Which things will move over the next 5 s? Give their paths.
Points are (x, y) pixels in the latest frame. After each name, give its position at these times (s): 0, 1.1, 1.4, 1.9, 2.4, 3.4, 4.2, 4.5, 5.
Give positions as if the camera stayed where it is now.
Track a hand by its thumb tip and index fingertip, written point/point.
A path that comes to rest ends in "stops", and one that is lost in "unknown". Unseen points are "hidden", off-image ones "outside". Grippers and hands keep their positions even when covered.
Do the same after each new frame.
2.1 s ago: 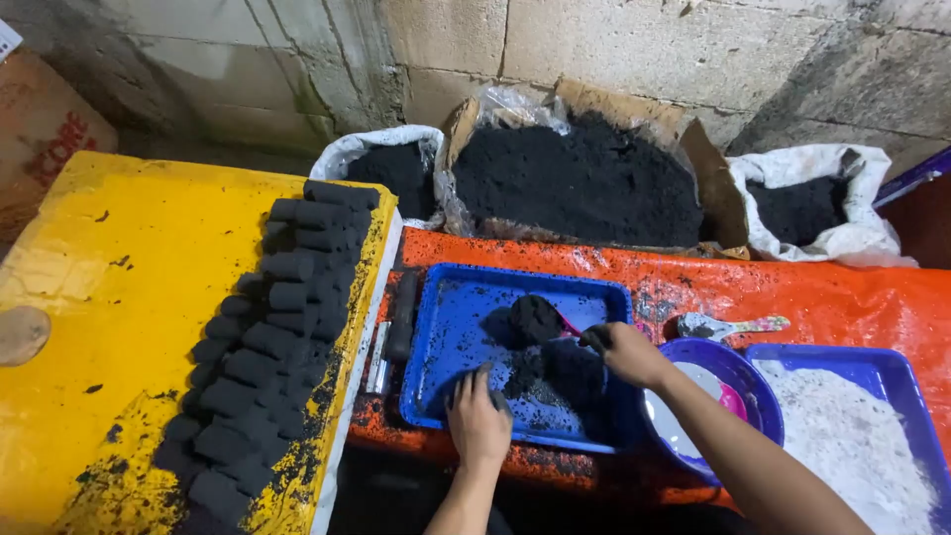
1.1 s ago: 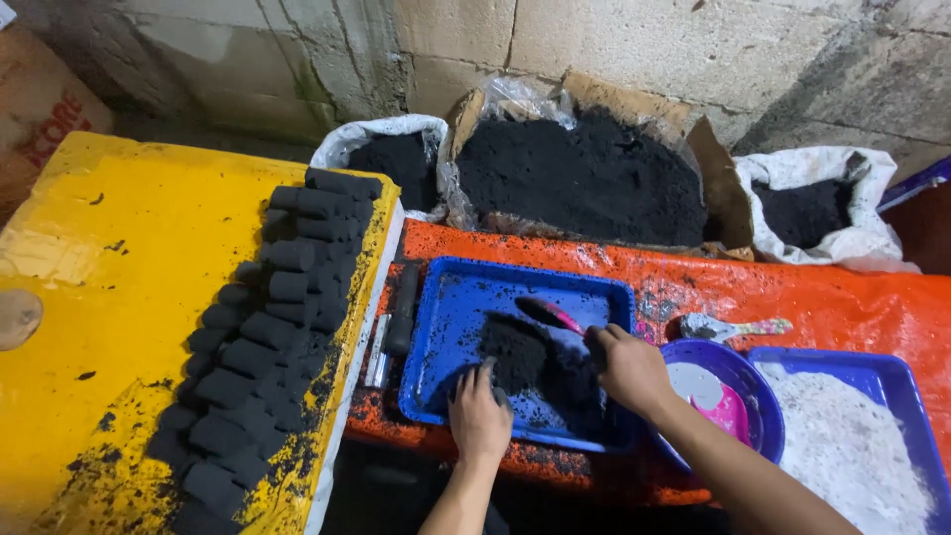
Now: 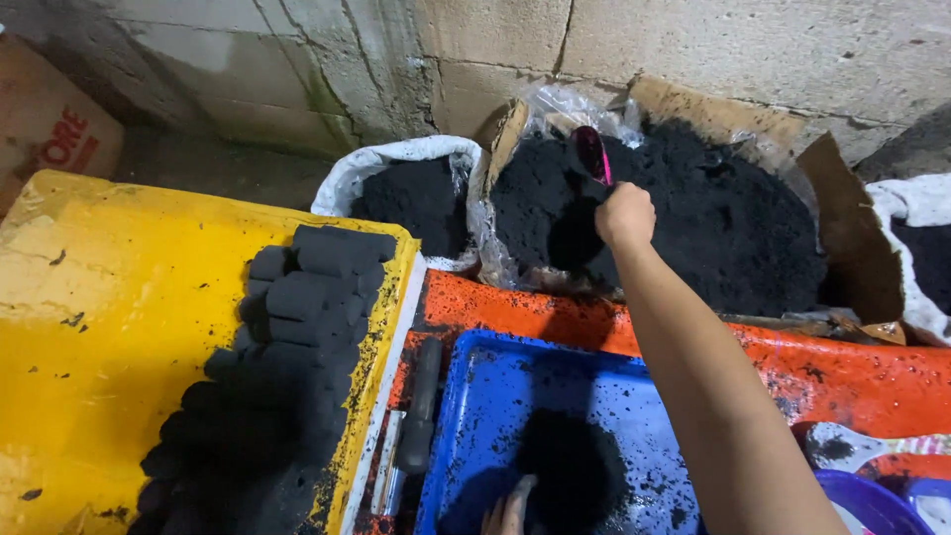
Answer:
charcoal-stained pink ladle: (596, 158) (591, 194) (624, 224) (642, 401) (613, 467) outside (642, 457) (801, 297) (759, 296)
left hand: (535, 514)/(531, 455) outside/(536, 475) (534, 531)/(540, 476) (539, 534)/(536, 489) outside/(534, 494) outside/(522, 498) outside/(521, 520) outside/(511, 504) (521, 534)/(512, 501)
right hand: (617, 215)/(610, 204) (613, 218)/(603, 222) (644, 237)/(636, 258) (716, 459)/(688, 453) outside/(669, 489) outside outside/(699, 503) (831, 384)/(821, 379) (775, 328)/(790, 345)

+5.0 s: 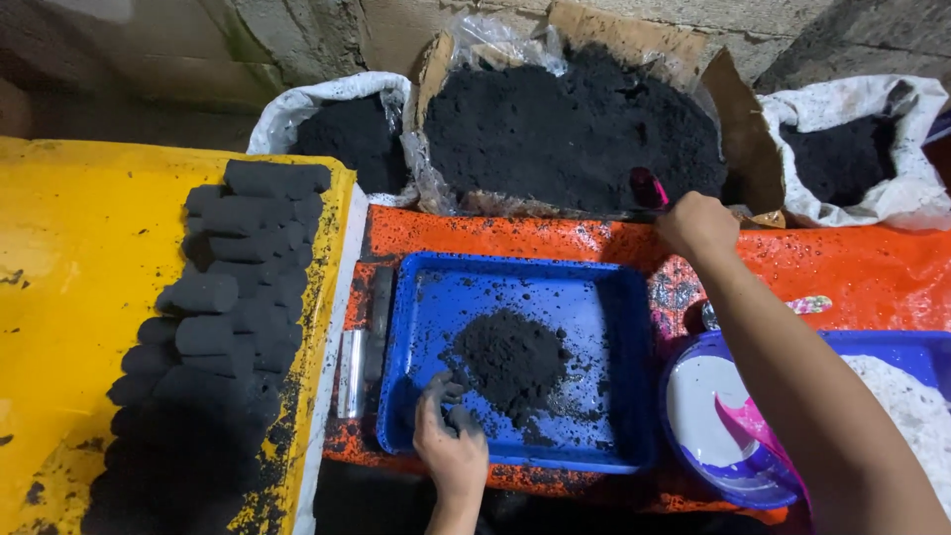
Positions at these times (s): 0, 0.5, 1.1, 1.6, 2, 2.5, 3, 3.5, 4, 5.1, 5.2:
charcoal-stained pink ladle: (652, 190) (619, 179) (612, 199) (554, 331) (546, 349) (561, 394) (537, 389) (635, 195) (596, 150) (601, 130) (609, 134)
left hand: (459, 403)/(448, 376) (460, 403)/(446, 374) (467, 413)/(449, 378) (465, 403)/(434, 366) (498, 424)/(450, 359) (488, 414)/(444, 352) (473, 407)/(433, 355) stops
right hand: (665, 215)/(679, 230) (647, 202)/(645, 214) (640, 210)/(633, 238) (617, 373)/(594, 346) (617, 391)/(593, 344) (649, 434)/(608, 385) (619, 437)/(590, 386) (667, 266)/(665, 256) (617, 198)/(618, 199) (635, 161)/(616, 171) (634, 164)/(628, 174)

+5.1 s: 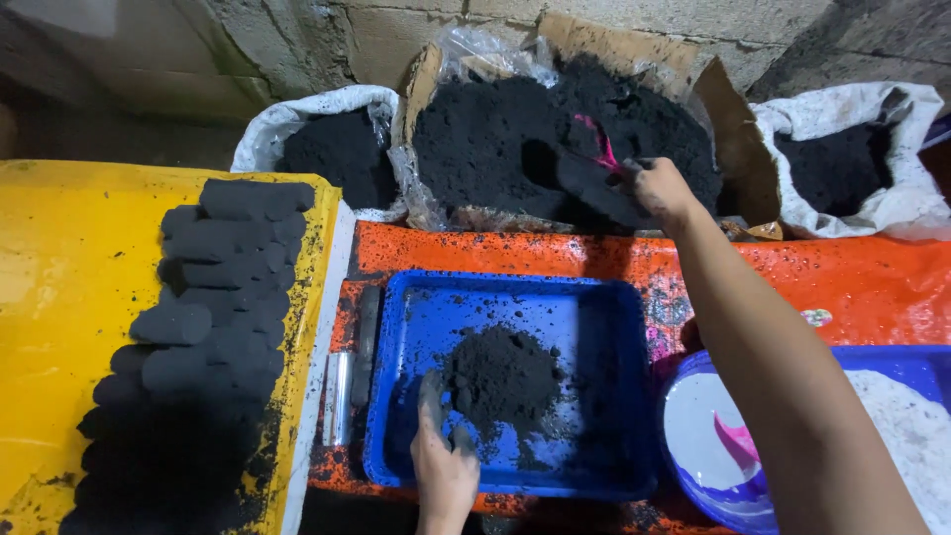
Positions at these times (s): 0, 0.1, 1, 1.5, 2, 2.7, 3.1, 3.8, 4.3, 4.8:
charcoal-stained pink ladle: (594, 146) (602, 151) (548, 351) (525, 380) (539, 369) (653, 302) (695, 293) (711, 312) stops
left hand: (459, 429)/(427, 372) (460, 428)/(428, 373) (473, 436)/(448, 376) (489, 449)/(451, 373) (478, 444)/(444, 375) (480, 449)/(451, 381) (480, 447)/(454, 378) (491, 448)/(473, 392) (475, 446)/(460, 372) (467, 425)/(459, 370)
right hand: (629, 176)/(610, 186) (629, 180)/(622, 190) (618, 399)/(592, 376) (607, 424)/(573, 382) (608, 442)/(593, 388) (698, 346)/(689, 346) (764, 321)/(741, 310) (521, 440)/(508, 391) (508, 436)/(503, 400) (504, 439)/(509, 394)

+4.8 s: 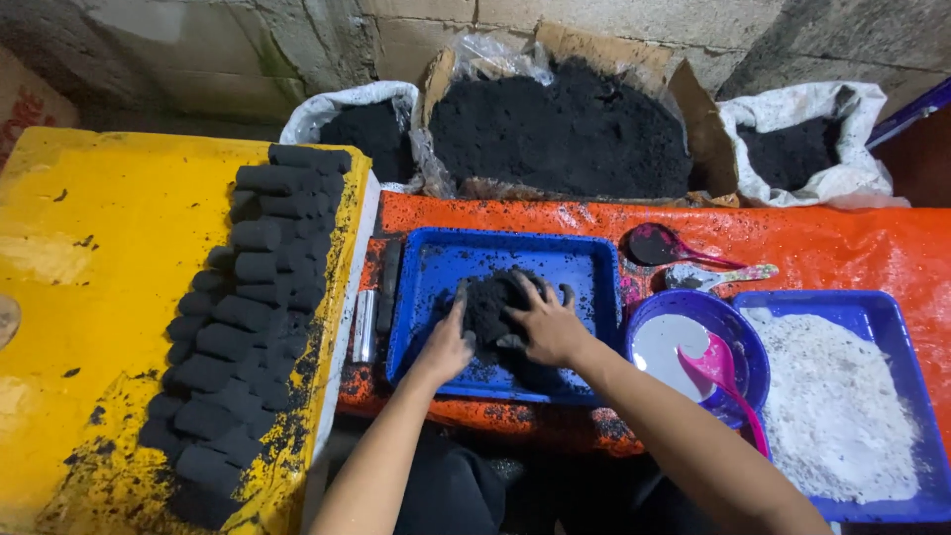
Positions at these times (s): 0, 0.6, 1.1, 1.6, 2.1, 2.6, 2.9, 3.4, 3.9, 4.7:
left hand: (469, 343)/(464, 301) (468, 334)/(455, 291) (472, 331)/(464, 293) (462, 337)/(453, 299) (484, 277)/(487, 270) (496, 271)/(502, 260) (451, 355)/(465, 296) (467, 345)/(476, 279) (471, 356)/(471, 288) (464, 352)/(466, 296)
right hand: (499, 344)/(504, 315) (502, 348)/(506, 317) (490, 343)/(500, 316) (506, 322)/(511, 291) (521, 288)/(533, 269) (509, 282)/(510, 277) (559, 340)/(554, 305) (560, 353)/(534, 339) (499, 338)/(504, 318) (495, 347)/(505, 318)

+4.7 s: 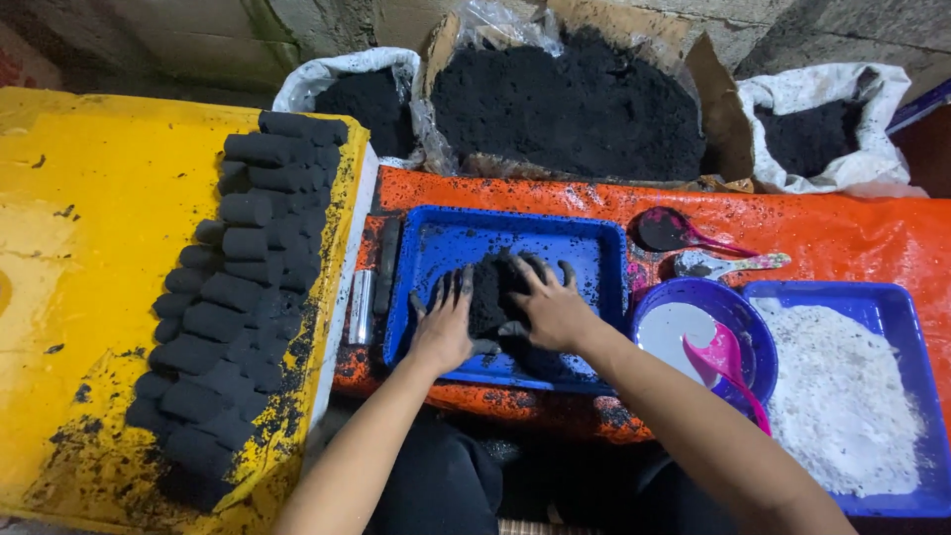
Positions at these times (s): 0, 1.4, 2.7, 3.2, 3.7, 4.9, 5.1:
bright pink ladle: (725, 361) (725, 361) (725, 361) (725, 361) (725, 360) (626, 328) (593, 326)
round purple bowl: (703, 346) (703, 346) (703, 346) (703, 346) (703, 348) (578, 321) (541, 320)
left hand: (468, 336)/(471, 279) (457, 337)/(464, 278) (470, 312)/(475, 287) (520, 333)/(526, 289) (669, 368)/(637, 365) (525, 370)/(482, 344) (484, 370)/(443, 347)
right hand: (500, 332)/(510, 301) (496, 327)/(501, 291) (569, 338)/(541, 303) (629, 356)/(623, 324) (755, 423)/(757, 387) (668, 387)/(674, 364) (647, 386)/(637, 355)

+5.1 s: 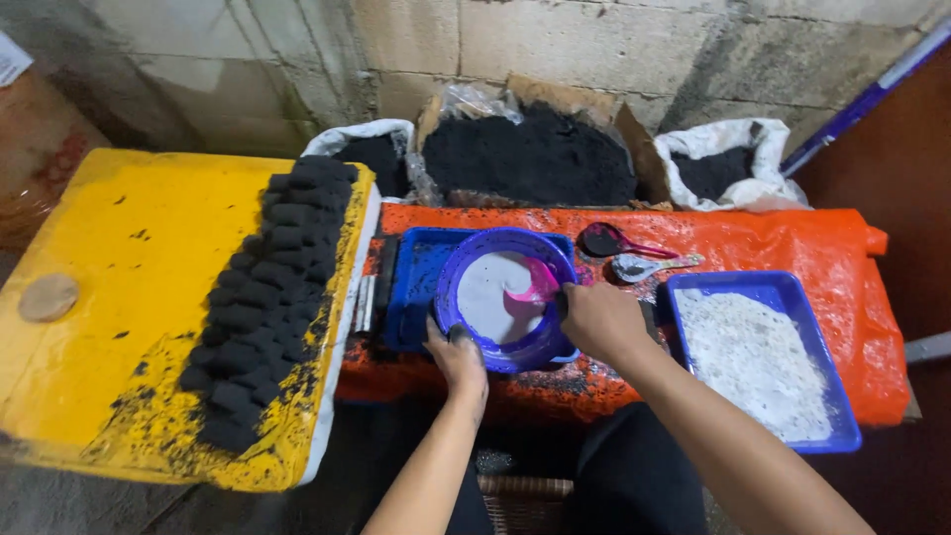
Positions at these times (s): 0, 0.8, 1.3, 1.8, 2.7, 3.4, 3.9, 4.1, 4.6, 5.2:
bright pink ladle: (538, 290) (524, 283) (518, 271) (501, 283) (535, 300) (510, 323) (492, 340) (493, 345) (534, 311) (530, 322)
round purple bowl: (505, 299) (488, 314) (492, 304) (491, 310) (507, 333) (511, 349) (512, 348) (512, 347) (505, 335) (501, 334)
left hand: (459, 326)/(429, 314) (433, 308)/(427, 302) (425, 291)/(426, 290) (428, 297)/(429, 295) (447, 317)/(452, 312) (462, 322)/(469, 319) (456, 322)/(464, 321) (455, 326)/(462, 324) (453, 322)/(458, 321) (449, 316)/(454, 313)
right hand: (569, 315)/(566, 302) (569, 319)/(552, 276) (552, 321)/(546, 285) (536, 330)/(527, 300) (566, 350)/(559, 316) (547, 360)/(538, 336) (534, 378)/(525, 349) (534, 379)/(525, 363) (573, 338)/(559, 310) (560, 355)/(552, 325)

